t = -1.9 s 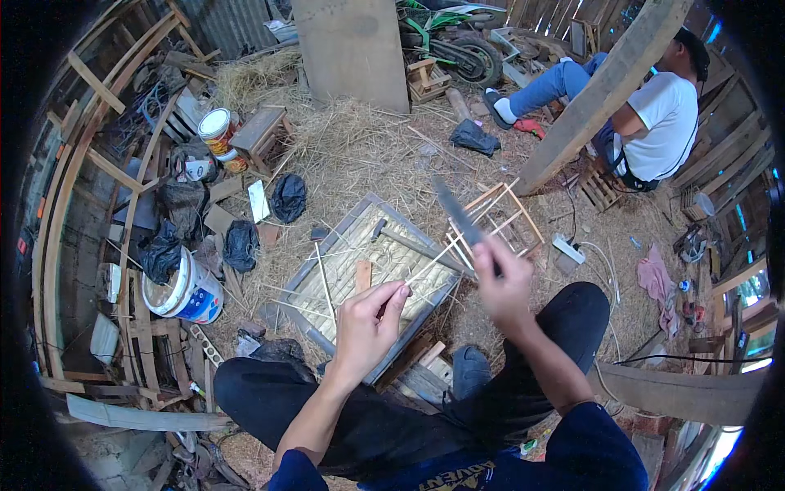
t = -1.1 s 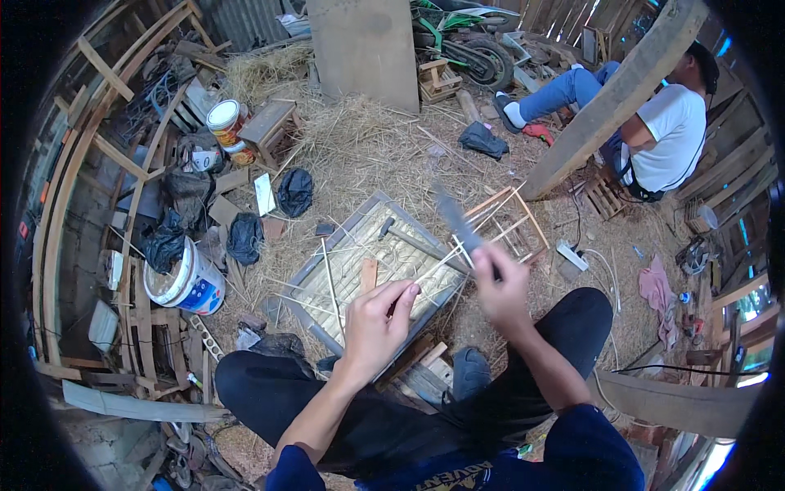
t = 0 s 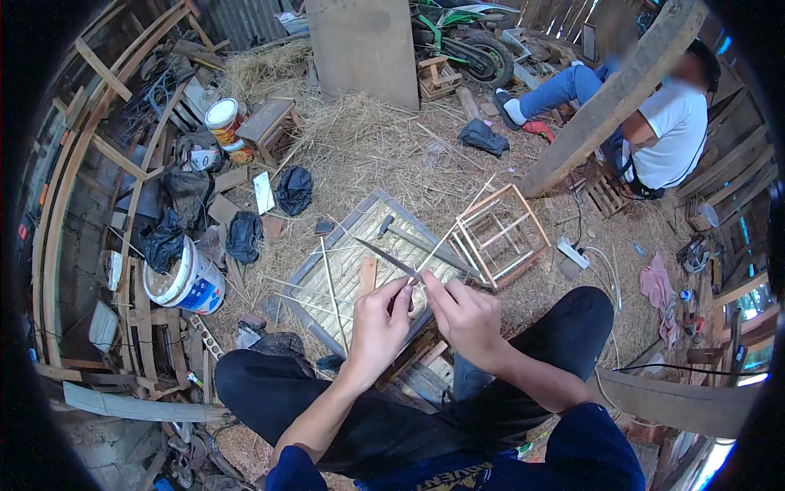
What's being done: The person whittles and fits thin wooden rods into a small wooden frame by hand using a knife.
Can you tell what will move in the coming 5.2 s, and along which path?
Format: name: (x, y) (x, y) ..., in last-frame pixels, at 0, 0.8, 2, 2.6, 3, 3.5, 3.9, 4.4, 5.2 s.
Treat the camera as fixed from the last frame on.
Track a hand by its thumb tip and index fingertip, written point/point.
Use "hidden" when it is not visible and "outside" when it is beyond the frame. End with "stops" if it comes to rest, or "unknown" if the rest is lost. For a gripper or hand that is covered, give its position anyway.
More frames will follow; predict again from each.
black-handled knife: (395, 263) (513, 189) (463, 232) (516, 197) (510, 198) (473, 221) (507, 210) (499, 205) (507, 201)
thin whittled wooden rod: (444, 239) (449, 250) (468, 242) (464, 255) (463, 255) (462, 259) (459, 260) (449, 264) (452, 268)
left hand: (408, 289)/(410, 282) (404, 289)/(404, 276) (419, 285)/(422, 272) (410, 295)/(411, 282) (411, 296)/(412, 286) (420, 293)/(423, 281) (417, 297)/(416, 285) (409, 293)/(410, 285) (420, 300)/(420, 292)
right hand: (433, 298)/(426, 273) (516, 231)/(515, 211) (482, 254)/(476, 241) (520, 228)/(509, 227) (508, 237)/(499, 241) (494, 248)/(485, 246) (490, 250)/(491, 233) (483, 251)/(485, 243) (486, 245)/(491, 240)

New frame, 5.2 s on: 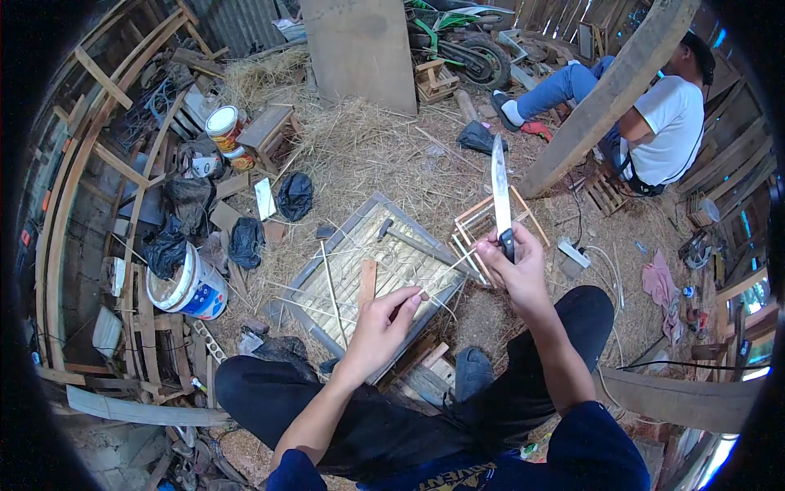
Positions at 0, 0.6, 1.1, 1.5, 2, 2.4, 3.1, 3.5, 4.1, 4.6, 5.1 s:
black-handled knife: (502, 200) (438, 233) (394, 269) (413, 257) (416, 261) (401, 260) (384, 296) (387, 281) (421, 257) (512, 191) (462, 229)
thin whittled wooden rod: (449, 269) (418, 262) (408, 325) hidden hidden hidden hidden hidden hidden hidden hidden
long pale wooden rod: (308, 308) (308, 308) (308, 308) (308, 308) (308, 308) (308, 308) (330, 309) (341, 303) (363, 305) (431, 281) (455, 244)
small flat wooden slat: (367, 284) (367, 284) (367, 284) (367, 284) (367, 284) (367, 284) (365, 289) (385, 277) stops
left hand: (417, 300)/(417, 293) (410, 294)/(413, 283) (404, 310)/(405, 303) (405, 312)/(409, 308) (371, 298)/(373, 298) (357, 315)/(357, 309) (361, 317)/(366, 313) (373, 307)/(377, 306) (381, 304)/(383, 300) (420, 295)/(424, 288) (425, 289)/(432, 281)
right hand: (482, 244)/(487, 240) (437, 263)/(443, 241) (400, 300)/(406, 288) (407, 290)/(412, 289) (416, 280)/(424, 276) (405, 279)/(412, 270) (394, 315)/(398, 307) (400, 313)/(407, 293) (429, 286)/(440, 270) (480, 221)/(492, 219) (448, 258)/(457, 252)

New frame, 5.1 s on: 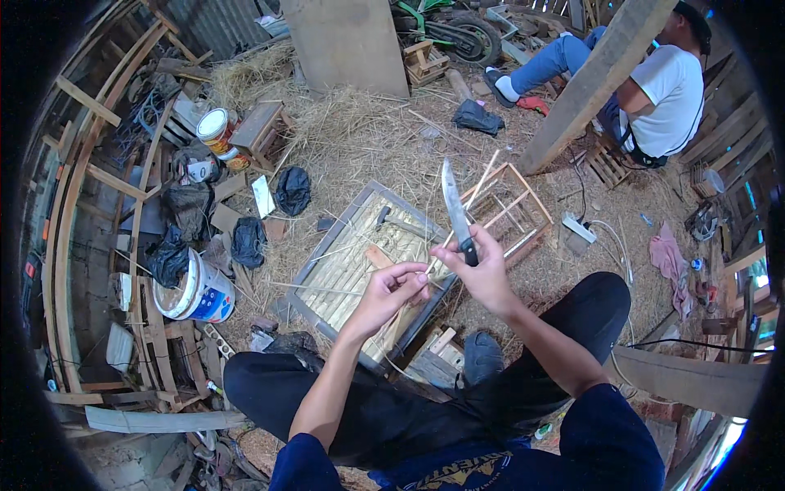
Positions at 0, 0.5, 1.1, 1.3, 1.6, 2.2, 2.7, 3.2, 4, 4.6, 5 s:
black-handled knife: (457, 215) (538, 187) (486, 205) (479, 207) (450, 225) (412, 280) (413, 293) (429, 280) (521, 187) (401, 288) (414, 292)
long pale wooden rod: (451, 231) (494, 229) (460, 237) (451, 248) (439, 239) (441, 239) (447, 235) (435, 237) (386, 248) (417, 239) (436, 246)
left hand: (423, 279)/(430, 270) (411, 288)/(415, 283) (425, 286)/(428, 280) (444, 289)/(452, 287) (428, 279)/(437, 284) (422, 279)/(429, 287) (424, 288)/(428, 292) (416, 286)/(425, 299) (377, 300)/(382, 327) (407, 279)/(414, 292) (417, 292)/(420, 304)
right hand: (445, 246)/(454, 238) (507, 213)/(517, 215) (465, 242)/(474, 230) (456, 243)/(467, 227) (444, 254)/(450, 234) (425, 291)/(435, 277) (429, 301)/(436, 283) (446, 283)/(455, 266) (538, 201)/(542, 203) (420, 293)/(424, 277) (432, 293)/(435, 275)

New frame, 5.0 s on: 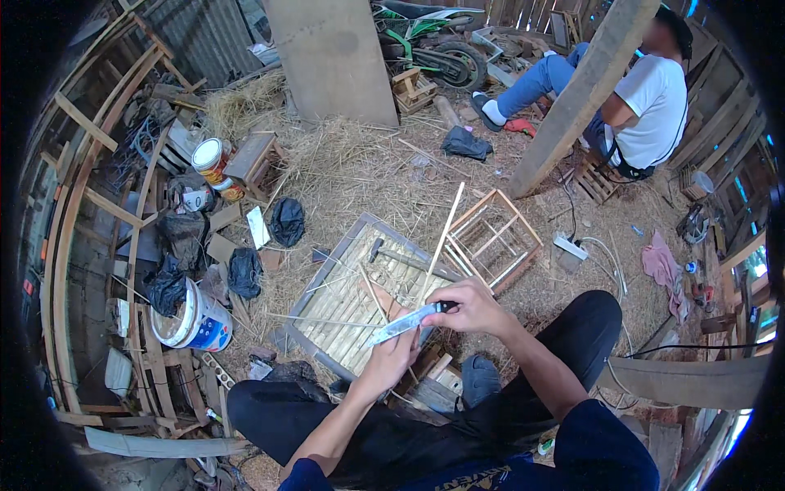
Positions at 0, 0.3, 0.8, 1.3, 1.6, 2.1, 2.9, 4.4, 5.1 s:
black-handled knife: (410, 322) (510, 219) (397, 313) (420, 315) (510, 215) (409, 303) (429, 304) (433, 305) (444, 267)
long pale wooden rod: (429, 276) (421, 273) (408, 267) (435, 269) (426, 267) (411, 262) (432, 274) (442, 267) (400, 270)
left hand: (412, 321)/(416, 333) (405, 333)/(412, 351) (396, 310)/(403, 327) (417, 323)/(420, 337) (400, 320)/(403, 341) (398, 305)/(404, 326) (419, 327)/(418, 353) (419, 324)/(420, 333) (391, 310)/(401, 313)
right hand: (427, 321)/(429, 304) (513, 217)/(508, 217) (413, 315)/(418, 302) (437, 317)/(444, 298) (517, 223)/(518, 226) (427, 308)/(437, 295) (449, 300)/(457, 288) (446, 314)/(461, 297) (459, 275)/(466, 271)

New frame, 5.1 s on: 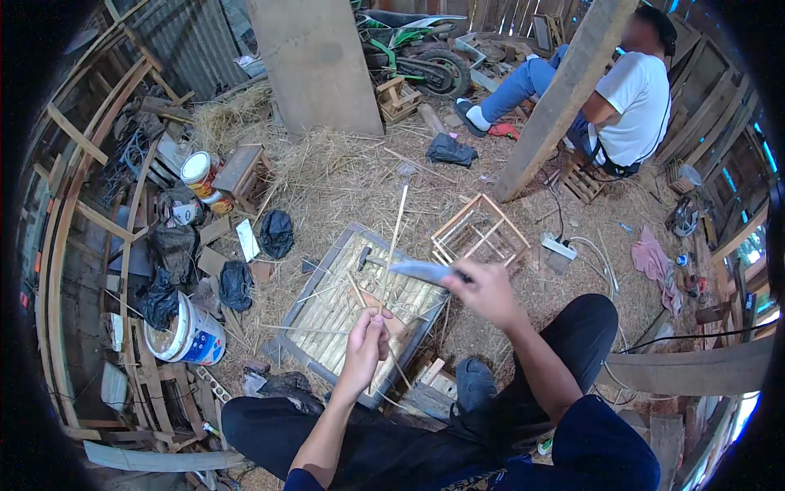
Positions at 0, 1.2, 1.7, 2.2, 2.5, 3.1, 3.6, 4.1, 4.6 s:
black-handled knife: (429, 271) (452, 235) (464, 243) (383, 327) (418, 294) (440, 256) (397, 308) (395, 318) (439, 255)
long pale wooden rod: (386, 276) (410, 292) (353, 283) (406, 285) (407, 285) (396, 293) (409, 289) (410, 279) (401, 290)
left hand: (379, 316)/(389, 319) (394, 330)/(399, 336) (347, 334)/(358, 339) (396, 327)/(403, 331) (396, 328)/(399, 327) (380, 329)/(385, 337) (394, 325)/(399, 332) (399, 322)/(404, 332) (388, 329)/(394, 345)
right hand: (444, 278)/(452, 274) (457, 249)/(467, 247) (469, 253)/(471, 252) (400, 331)/(406, 319) (427, 303)/(434, 292) (450, 266)/(463, 257) (413, 312)/(420, 302) (411, 323)/(420, 309) (447, 264)/(458, 259)

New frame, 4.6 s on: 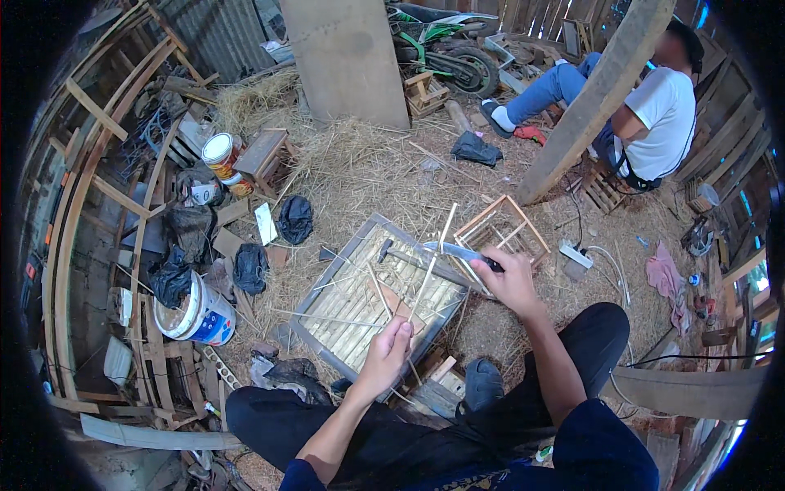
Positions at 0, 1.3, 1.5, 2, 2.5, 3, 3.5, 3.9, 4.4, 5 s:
black-handled knife: (462, 254) (451, 284) (457, 269) (447, 261) (399, 310) (415, 327) (528, 230) (438, 286) (434, 289) (461, 288)
long pale wooden rod: (423, 286) (437, 282) (433, 282) (412, 284) (412, 280) (445, 277) (435, 268) (426, 260) (460, 267) (481, 271)
left hand: (407, 324)/(411, 340) (420, 325)/(420, 348) (415, 328)/(418, 349) (400, 316)/(404, 321) (401, 312)/(410, 315) (425, 325)/(430, 326) (413, 319)/(423, 324) (420, 290)/(427, 291) (445, 299)/(450, 298) (463, 309)/(470, 307)
right hand: (470, 264)/(480, 259) (459, 296)/(475, 286) (471, 271)/(489, 267) (457, 271)/(472, 269) (409, 318)/(425, 309) (428, 333)/(446, 318) (532, 239)/(535, 245) (456, 294)/(467, 287) (446, 301)/(456, 289) (469, 301)/(483, 287)

